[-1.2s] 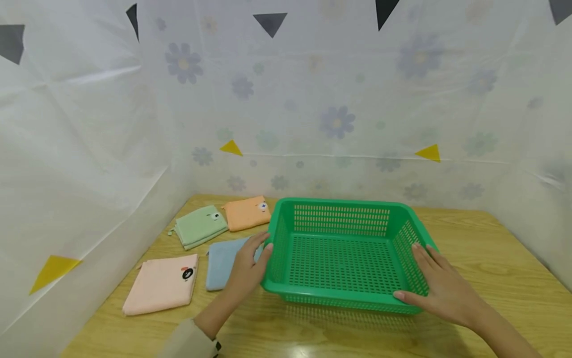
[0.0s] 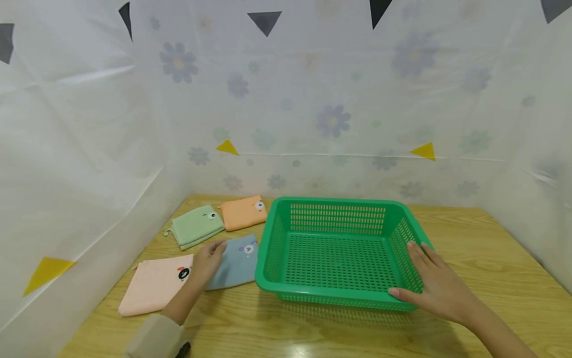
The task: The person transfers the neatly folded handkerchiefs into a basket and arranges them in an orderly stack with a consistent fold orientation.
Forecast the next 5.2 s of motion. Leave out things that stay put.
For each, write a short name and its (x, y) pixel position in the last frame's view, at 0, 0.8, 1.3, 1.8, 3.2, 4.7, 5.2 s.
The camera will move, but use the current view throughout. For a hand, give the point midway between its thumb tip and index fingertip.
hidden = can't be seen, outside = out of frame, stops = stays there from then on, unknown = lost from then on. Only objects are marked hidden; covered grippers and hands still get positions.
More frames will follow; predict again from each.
folded blue handkerchief: (231, 262) (231, 262) (231, 262) (231, 262) (233, 261) (234, 247) (233, 234)
left hand: (226, 242) (212, 250) (203, 251) (206, 249) (215, 252) (219, 233) (218, 216)

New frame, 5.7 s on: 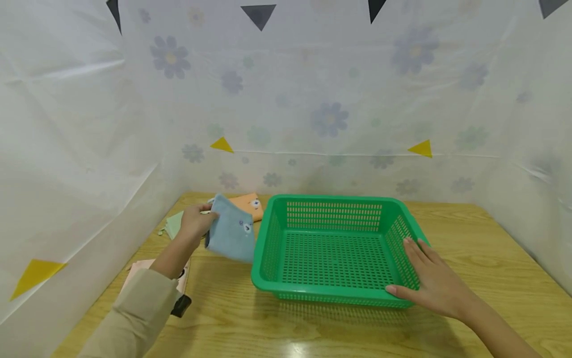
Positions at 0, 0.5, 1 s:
folded blue handkerchief: (231, 231) (231, 225) (231, 212)
left hand: (217, 210) (214, 202) (214, 190)

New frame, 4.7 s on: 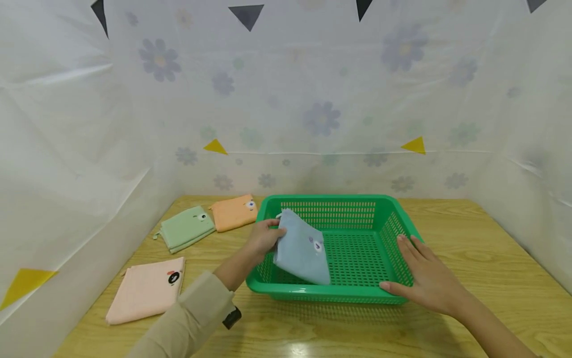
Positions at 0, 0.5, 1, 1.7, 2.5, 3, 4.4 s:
folded blue handkerchief: (302, 250) (303, 257) (302, 261) stops
left hand: (287, 226) (290, 235) (284, 242) (287, 234) (255, 219) (242, 224) (217, 244)

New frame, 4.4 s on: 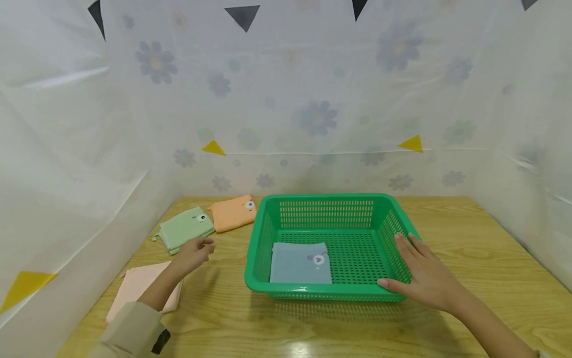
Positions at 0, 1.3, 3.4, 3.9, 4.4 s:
folded pink handkerchief: (139, 285) (139, 285) hidden (147, 291) (151, 290)
left hand: (216, 244) (171, 261) unknown

